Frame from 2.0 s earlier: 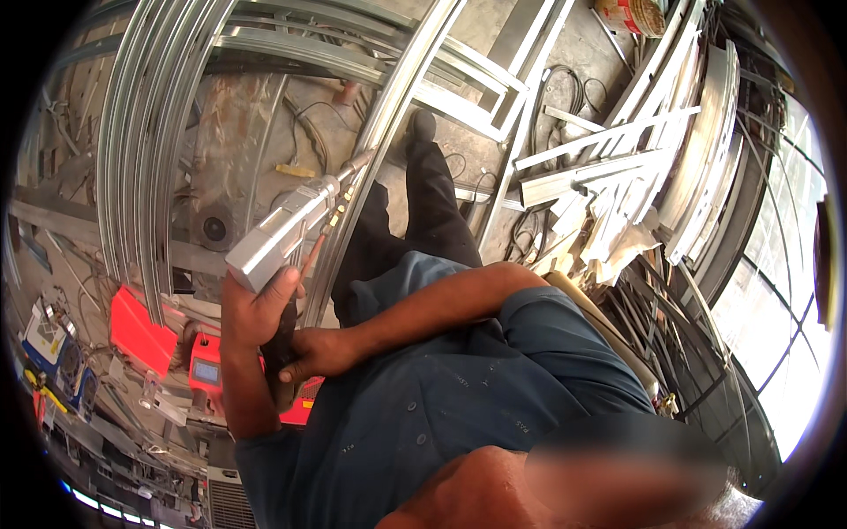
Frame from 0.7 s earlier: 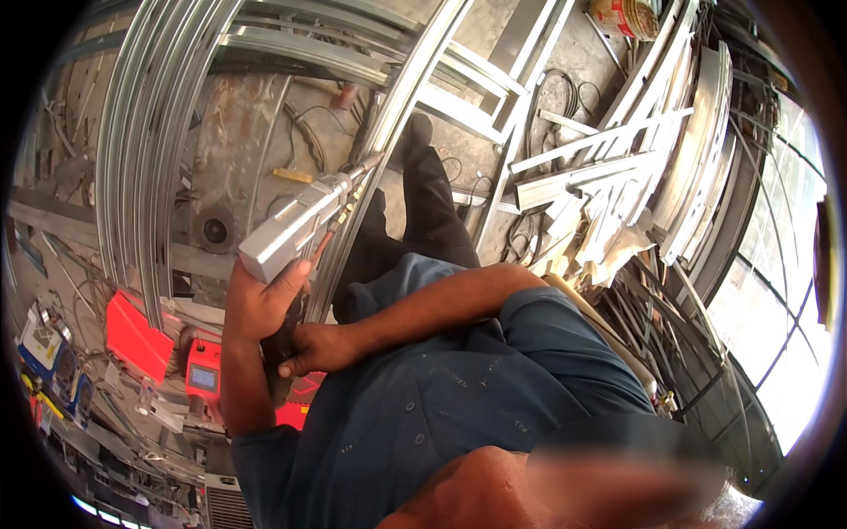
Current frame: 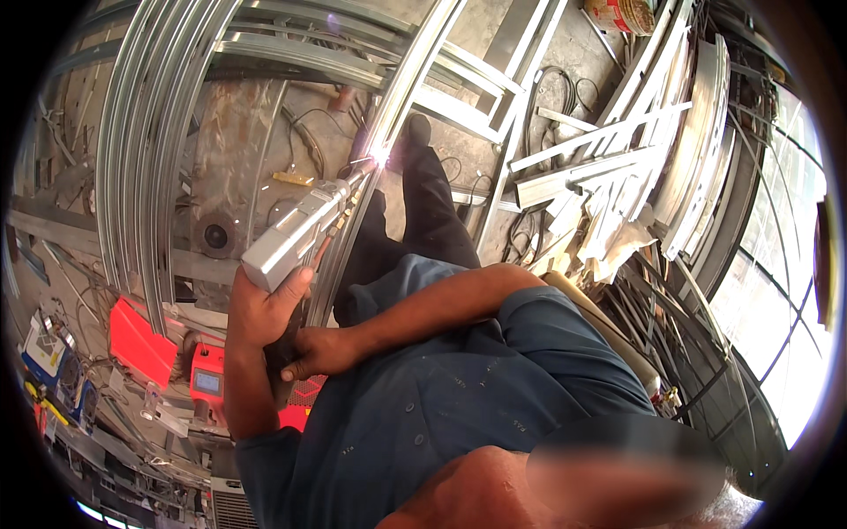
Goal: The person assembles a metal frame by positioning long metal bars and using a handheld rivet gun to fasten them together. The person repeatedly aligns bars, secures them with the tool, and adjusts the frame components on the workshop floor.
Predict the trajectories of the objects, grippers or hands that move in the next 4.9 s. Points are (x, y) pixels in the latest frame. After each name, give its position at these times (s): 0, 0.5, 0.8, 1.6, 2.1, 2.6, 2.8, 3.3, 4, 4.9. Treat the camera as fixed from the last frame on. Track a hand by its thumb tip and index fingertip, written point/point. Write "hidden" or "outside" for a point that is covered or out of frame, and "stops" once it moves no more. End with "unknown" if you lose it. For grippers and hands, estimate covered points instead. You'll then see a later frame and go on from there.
silver handheld welding gun: (299, 233) (299, 238) (300, 240) (299, 245) (280, 292) (324, 281) (349, 264) (585, 121) outside hidden
left hand: (307, 269)/(305, 248) (306, 275)/(301, 254) (307, 278)/(302, 255) (307, 282)/(303, 256) (296, 345)/(280, 321) (361, 344)/(343, 323) (407, 331)/(379, 310) (629, 185)/(614, 157) (666, 31)/(649, 8) outside
right hand: (283, 380)/(281, 373) (285, 382)/(279, 376) (286, 383)/(282, 378) (286, 385)/(283, 380) (308, 416)/(297, 410) (377, 405)/(358, 400) (401, 390)/(377, 386) (556, 284)/(533, 281) (612, 103)/(581, 89) outside

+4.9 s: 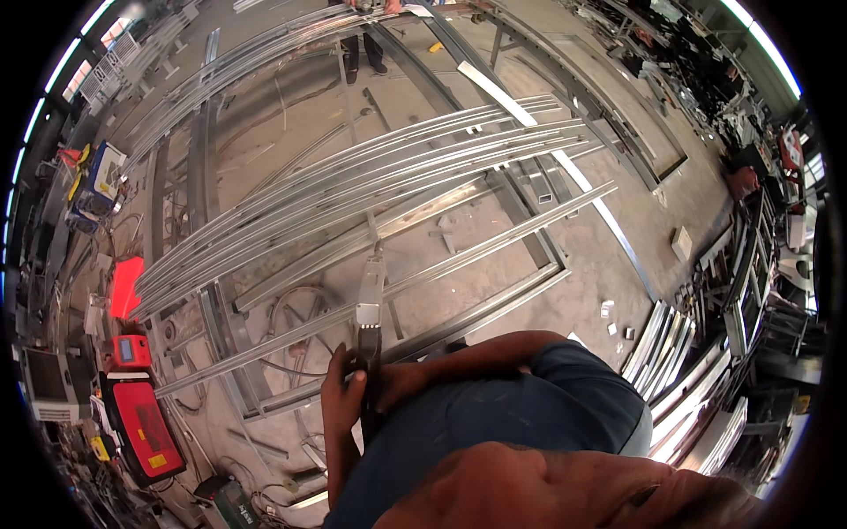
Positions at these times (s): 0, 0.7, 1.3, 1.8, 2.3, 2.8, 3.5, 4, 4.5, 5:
silver handheld welding gun: (371, 294) (291, 336) (181, 457) (118, 454) (175, 426) (169, 361) (175, 310) (171, 312) (171, 312) hidden
long galvanized metal bar: (404, 283) (404, 283) (404, 283) (268, 345) (273, 346) (259, 329) (265, 361) (257, 349) (228, 370) (290, 382)
left hand: (365, 373)/(342, 346) (361, 448)/(335, 417) (291, 523)/(269, 512) (192, 523)/(180, 514) (215, 484)/(208, 476) (195, 408)/(185, 395) (187, 326)/(184, 323) (188, 355)/(175, 341) (219, 401)/(209, 382) (264, 408)/(263, 401)
right hand: (383, 412)/(357, 399) (351, 430)/(336, 427) (316, 380)/(305, 367) (305, 352)/(295, 336) (290, 340)/(286, 335) (268, 327)/(260, 318) (264, 345)/(259, 340) (262, 337)/(257, 331) (274, 357)/(271, 353) (335, 373)/(326, 359)

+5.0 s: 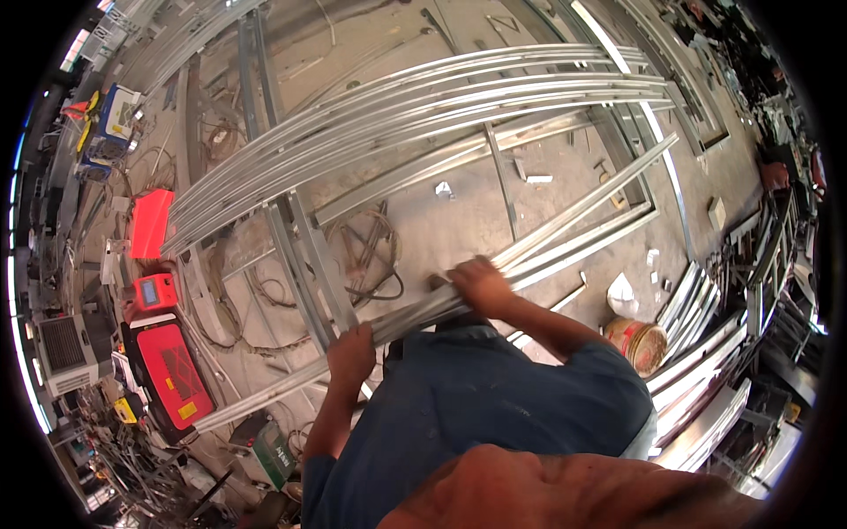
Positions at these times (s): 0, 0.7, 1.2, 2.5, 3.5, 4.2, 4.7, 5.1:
long galvanized metal bar: (437, 304) (483, 312) (488, 338) (418, 394) (415, 251) (420, 235) (400, 189) (389, 160)
left hand: (366, 339)/(365, 331) (355, 402)/(351, 389) (387, 465)/(380, 460) outside (475, 410)/(431, 416) (501, 450)/(490, 449) (484, 421)/(476, 421) (473, 379)/(465, 382)
right hand: (460, 291)/(452, 276) (525, 277)/(526, 273) (477, 370)/(472, 362) (445, 470)/(435, 469) (403, 258)/(420, 248) (417, 269)/(425, 269) (402, 223)/(405, 223) (385, 181)/(387, 182)

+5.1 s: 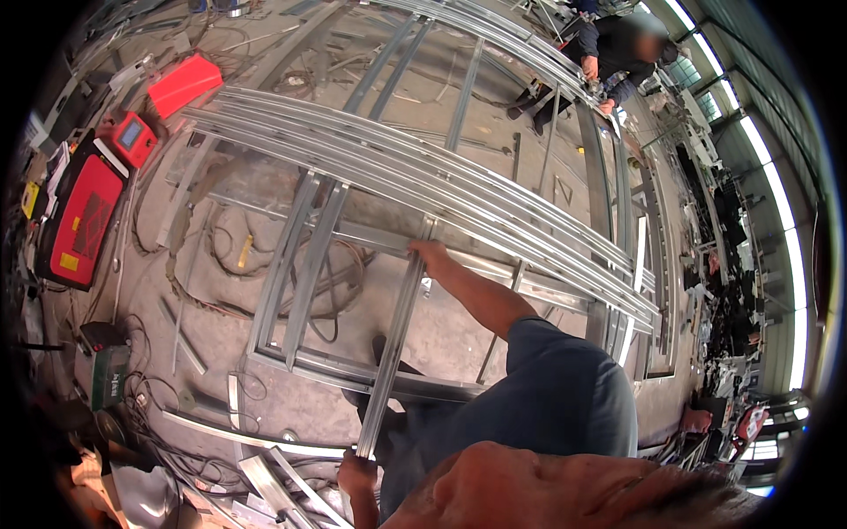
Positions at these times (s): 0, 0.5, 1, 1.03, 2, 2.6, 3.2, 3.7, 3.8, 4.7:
long galvanized metal bar: (427, 231) (422, 225) (418, 240) (418, 240) (423, 214) stops
long galvanized metal bar: hidden hidden hidden hidden (482, 233) (482, 233) (466, 251) (477, 292) (481, 304) (553, 391)
left hand: (367, 461)/(357, 459) (372, 432)/(354, 427) (380, 403)/(346, 391) (381, 403)/(347, 391) (357, 398)/(340, 376) (375, 256)/(380, 217) (346, 209)/(361, 187) (320, 257)/(328, 246) (315, 271)/(323, 259) outside/(320, 528)
right hand: (409, 245)/(410, 247) (412, 225)/(413, 226) (405, 279)/(402, 280) (404, 284)/(401, 286) (495, 304)/(490, 301) (486, 266)/(476, 266) (484, 269)/(475, 268) (496, 302)/(490, 297) (494, 310)/(488, 305) (532, 429)/(514, 410)

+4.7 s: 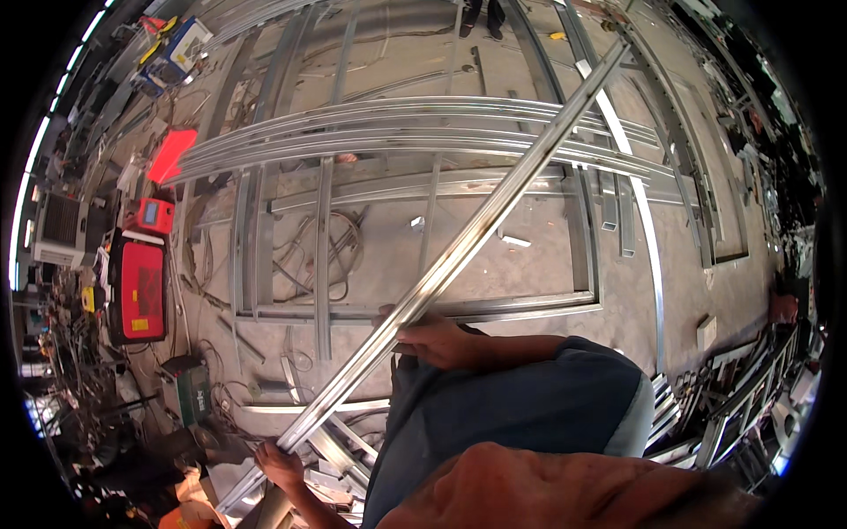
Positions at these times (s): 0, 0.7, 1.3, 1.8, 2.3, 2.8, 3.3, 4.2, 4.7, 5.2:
long galvanized metal bar: (426, 291) (336, 379) (345, 403) (373, 310) (380, 262) (382, 208) (381, 193) (383, 166) (376, 161) (376, 161)
long galvanized metal bar: hidden hidden hidden hidden hidden hidden hidden (401, 148) (401, 148) (375, 148)
left hand: (281, 450)/(274, 444) outside outside (383, 443)/(376, 440) (393, 484)/(375, 479) (400, 398)/(385, 401) (402, 391)/(388, 394) (402, 343)/(385, 343) (365, 339)/(341, 319) (300, 195)/(295, 166)
right hand: (400, 337)/(383, 318) (357, 514)/(341, 514) (361, 502)/(358, 504) (379, 404)/(382, 400) (376, 336)/(377, 342) (382, 378)/(397, 382) (386, 370)/(402, 371) (414, 327)/(423, 312) (457, 167)/(454, 135) (474, 156)/(464, 129)

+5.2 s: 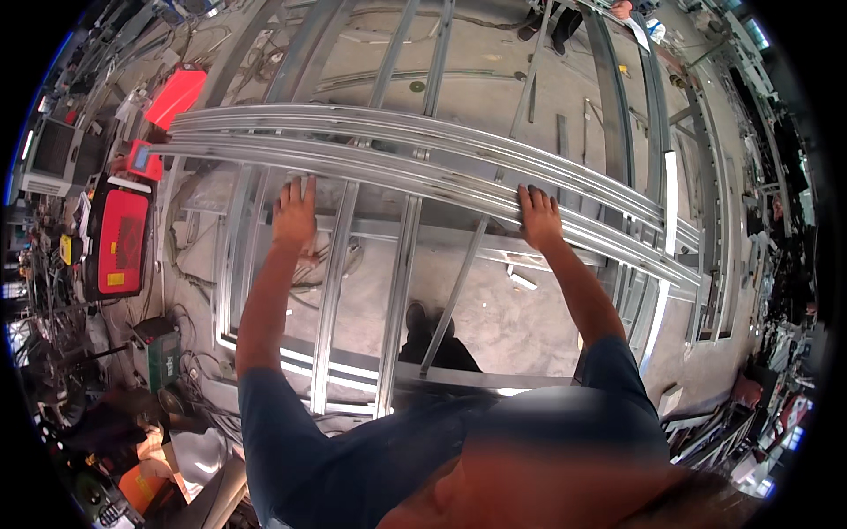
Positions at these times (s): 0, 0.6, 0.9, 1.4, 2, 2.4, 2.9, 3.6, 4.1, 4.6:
long galvanized metal bar: (417, 188) (456, 211) (448, 289) (493, 391) (414, 413) (374, 468) (386, 481) (425, 374) (459, 325) (468, 291)
left hand: (310, 215)/(310, 179) (307, 179)/(316, 158) (257, 274)/(259, 264) (263, 479)/(257, 473) outside outside outside (376, 501)/(374, 500) (433, 480)/(409, 470) (432, 466)/(422, 466)
right hand: (525, 221)/(525, 187) (534, 228)/(525, 225) (522, 293)/(518, 284) (510, 388)/(499, 377) (394, 474)/(387, 474) (355, 509)/(352, 510) (370, 509)/(367, 511) (411, 406)/(412, 409) (430, 425)/(431, 427) (440, 409)/(455, 414)

